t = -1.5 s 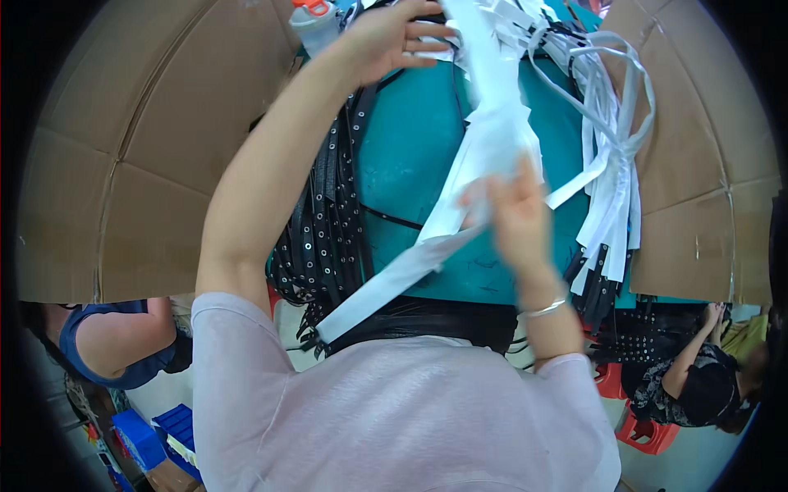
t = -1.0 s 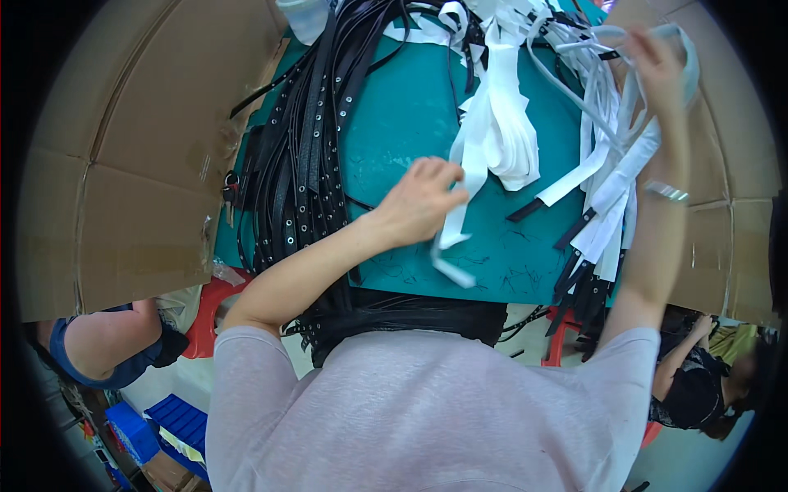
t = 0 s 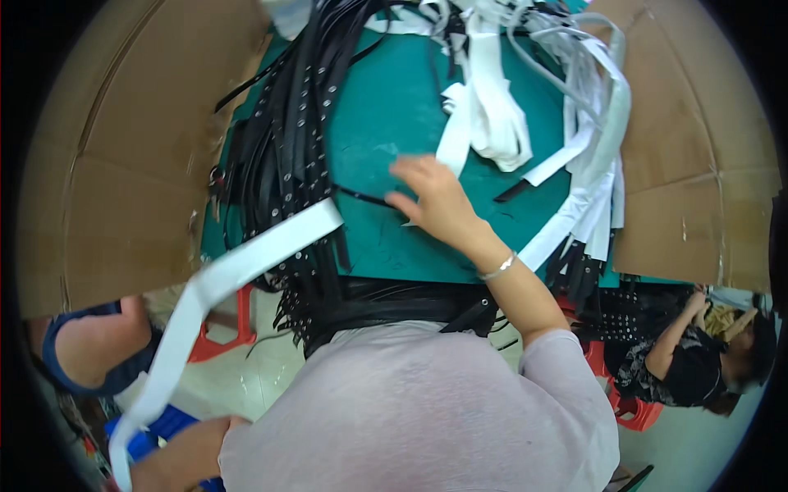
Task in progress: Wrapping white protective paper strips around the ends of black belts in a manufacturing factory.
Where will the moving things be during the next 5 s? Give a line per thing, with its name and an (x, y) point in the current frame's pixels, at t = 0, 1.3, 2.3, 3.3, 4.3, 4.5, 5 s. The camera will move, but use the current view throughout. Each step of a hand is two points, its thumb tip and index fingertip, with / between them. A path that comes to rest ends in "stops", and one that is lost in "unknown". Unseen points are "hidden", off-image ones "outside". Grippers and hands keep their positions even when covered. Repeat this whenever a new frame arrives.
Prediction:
white paper sleeve: (197, 295) (270, 242) (366, 246) (356, 251) (356, 254) (358, 255) (349, 309)
black belt with eyelets: (358, 196) (358, 196) (424, 132) (415, 125) (398, 142) (403, 139) (439, 93)
left hand: (94, 438)/(87, 433) (270, 246)/(279, 238) (383, 262)/(377, 245) (375, 264)/(369, 252) (369, 239)/(363, 234) (378, 234)/(356, 206) (362, 319)/(365, 333)
right hand: (409, 180)/(415, 157) (495, 67)/(494, 63) (442, 180)/(440, 179) (408, 198)/(415, 191) (386, 214)/(374, 217) (391, 215)/(380, 215) (468, 49)/(448, 44)

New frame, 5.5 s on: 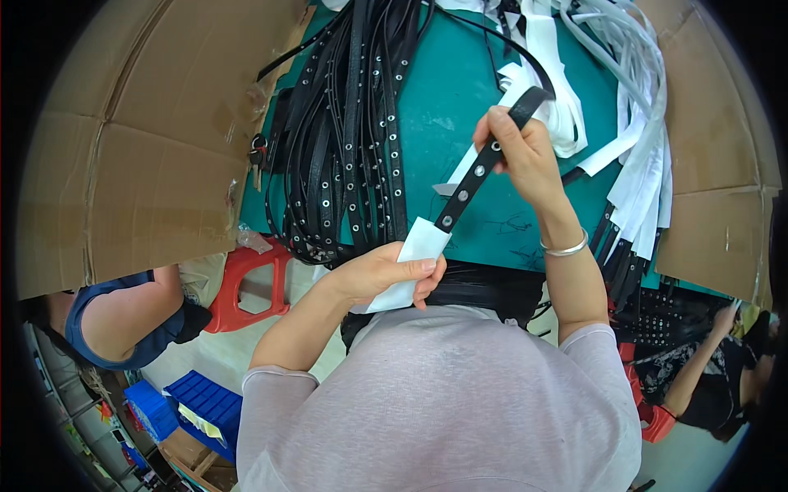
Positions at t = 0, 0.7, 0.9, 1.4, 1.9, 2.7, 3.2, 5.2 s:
white paper sleeve: (409, 263) (380, 269) (377, 277) (376, 278) (384, 280) (397, 265) (392, 268) (680, 79)
black belt with eyelets: (536, 96) (513, 102) (483, 112) (443, 135) (461, 179) (444, 185) (458, 190) (675, 87)
left hand: (433, 260)/(436, 279) (423, 252)/(411, 269) (430, 244)/(419, 259) (423, 230)/(416, 252) (411, 280)/(406, 289) (432, 270)/(419, 282) (429, 267)/(417, 276) (438, 185)/(473, 175)
right hand: (490, 109)/(472, 144) (482, 127)/(442, 125) (437, 168)/(404, 168) (431, 173)/(408, 169) (484, 148)/(472, 147) (451, 188)/(434, 175) (457, 181)/(441, 168) unknown

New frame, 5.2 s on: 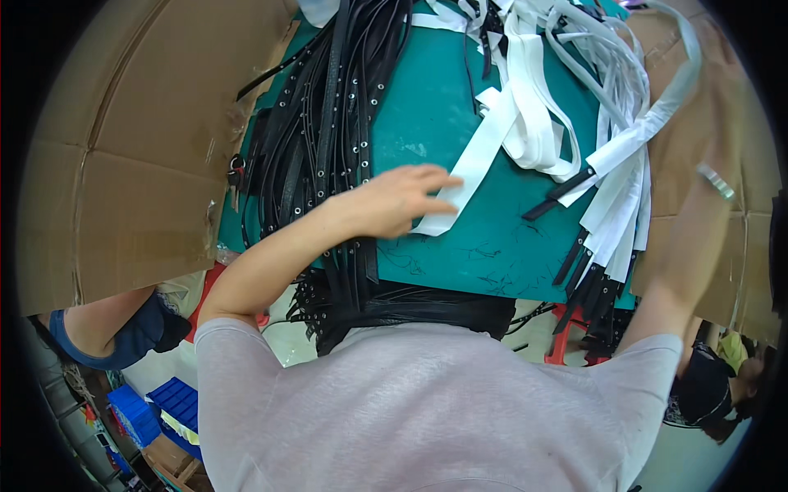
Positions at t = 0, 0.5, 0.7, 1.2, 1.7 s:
white paper sleeve: (665, 105) (627, 139) stops
black belt with eyelets: (659, 113) (622, 146) stops
white paper sleeve: (480, 150) (398, 176) (279, 268) (344, 259) (319, 242)
left hand: (408, 213)/(443, 204) (221, 269)/(223, 254) (89, 424)/(87, 407) (334, 231)/(337, 192) (291, 221)/(297, 218)
right hand: (675, 30)/(680, 17) (441, 158)/(441, 153) (366, 212)/(385, 194) (369, 221)/(371, 192) (373, 253)/(376, 210)

